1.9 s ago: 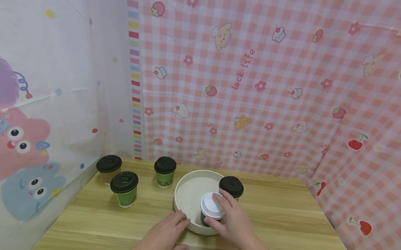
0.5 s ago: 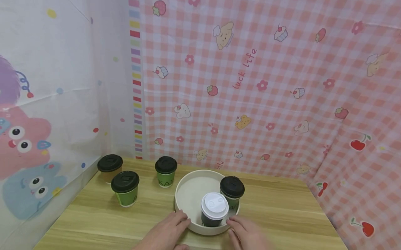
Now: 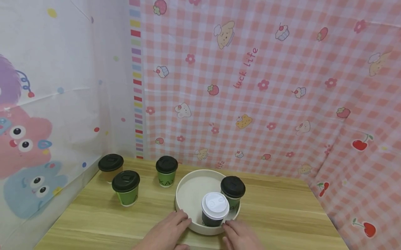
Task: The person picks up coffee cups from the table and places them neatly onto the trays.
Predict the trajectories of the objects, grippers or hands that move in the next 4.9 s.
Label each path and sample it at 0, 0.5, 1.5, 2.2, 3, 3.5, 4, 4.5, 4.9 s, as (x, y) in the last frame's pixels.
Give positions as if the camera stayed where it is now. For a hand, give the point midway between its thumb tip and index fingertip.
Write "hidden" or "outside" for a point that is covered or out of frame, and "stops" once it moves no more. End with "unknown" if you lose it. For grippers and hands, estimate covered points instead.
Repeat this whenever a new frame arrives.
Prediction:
black cup with white lid: (215, 209) (215, 209) (227, 204) (231, 199) stops
green cup with black lid: (232, 192) (232, 192) (227, 179) (222, 177) stops
left hand: (191, 230) (190, 229) (144, 203) (134, 188) (140, 177) (141, 177) stops
right hand: (221, 225) (224, 224) (234, 210) (233, 205) (233, 205) (232, 206) (233, 217) (231, 221) (230, 221)

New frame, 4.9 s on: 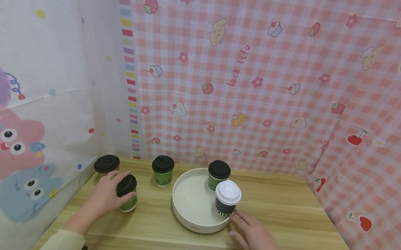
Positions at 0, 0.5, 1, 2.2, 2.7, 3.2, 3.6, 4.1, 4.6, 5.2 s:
green cup with black lid: (127, 193) (136, 192) (150, 191) (187, 199) (197, 200) (200, 201) (203, 204) (204, 206) stops
left hand: (136, 180) (144, 180) (157, 181) (193, 192) (203, 193) (206, 196) (209, 198) (210, 199) stops

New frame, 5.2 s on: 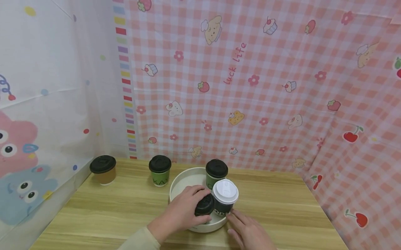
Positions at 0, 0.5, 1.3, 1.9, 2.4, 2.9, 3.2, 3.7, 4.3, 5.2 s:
black cup with white lid: (224, 197) (224, 197) (224, 197) (224, 197) (224, 197) (224, 197) (226, 194) (226, 190) (227, 189) (224, 182)
green cup with black lid: (203, 206) (204, 207) (204, 207) (203, 207) (202, 207) (202, 207) (205, 207) (209, 207) (211, 206) (219, 204)
green cup with black lid: (216, 174) (216, 174) (216, 174) (216, 174) (216, 174) (216, 174) (213, 173) (210, 172) (209, 172) (202, 170)
right hand: (225, 218) (224, 219) (223, 220) (222, 220) (220, 222) (221, 221) (223, 219) (226, 216) (228, 213) (232, 203)

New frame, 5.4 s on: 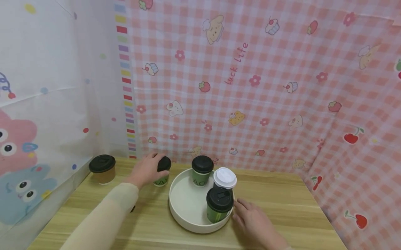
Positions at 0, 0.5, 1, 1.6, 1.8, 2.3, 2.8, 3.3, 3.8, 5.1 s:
green cup with black lid: (162, 171) (162, 171) (160, 171) (146, 171) (143, 173) (152, 176) (163, 180) (173, 184) (180, 188) (192, 197)
left hand: (168, 161) (170, 160) (167, 160) (153, 163) (150, 165) (159, 169) (170, 175) (179, 179) (186, 181) (196, 190)

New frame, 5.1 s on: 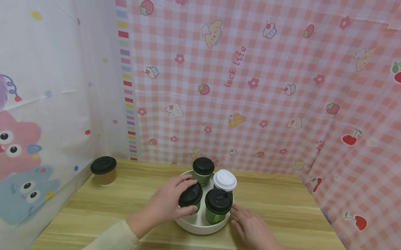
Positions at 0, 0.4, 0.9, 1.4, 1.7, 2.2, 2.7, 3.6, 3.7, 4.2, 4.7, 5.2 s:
green cup with black lid: (191, 198) (192, 201) (193, 203) (192, 204) stops
left hand: (196, 191) (196, 194) (198, 196) stops
right hand: (229, 211) (229, 211) (229, 211) (229, 211) (229, 211) (229, 211) (229, 211) (229, 211) (229, 211) (229, 213) (221, 228) (210, 232)

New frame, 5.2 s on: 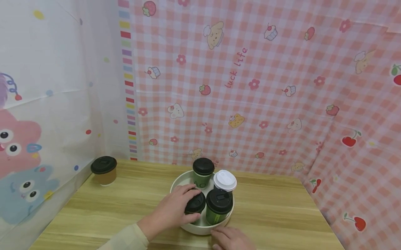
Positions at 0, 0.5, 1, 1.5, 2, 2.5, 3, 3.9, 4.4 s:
black cup with white lid: (224, 185) (224, 185) (224, 185) (224, 185) (224, 185) (224, 183) (222, 181) (220, 179) (220, 178)
green cup with black lid: (219, 207) (219, 207) (219, 207) (219, 207) (219, 207) (220, 205) (222, 203) (224, 201) (225, 200)
left hand: (199, 199) (199, 199) (199, 199) (182, 202) (147, 200) (122, 188) (117, 165) (116, 159) (116, 161)
right hand: (210, 233) (208, 232) (208, 231) (209, 231) (208, 231) (211, 229) (215, 227) (219, 226) (221, 225)

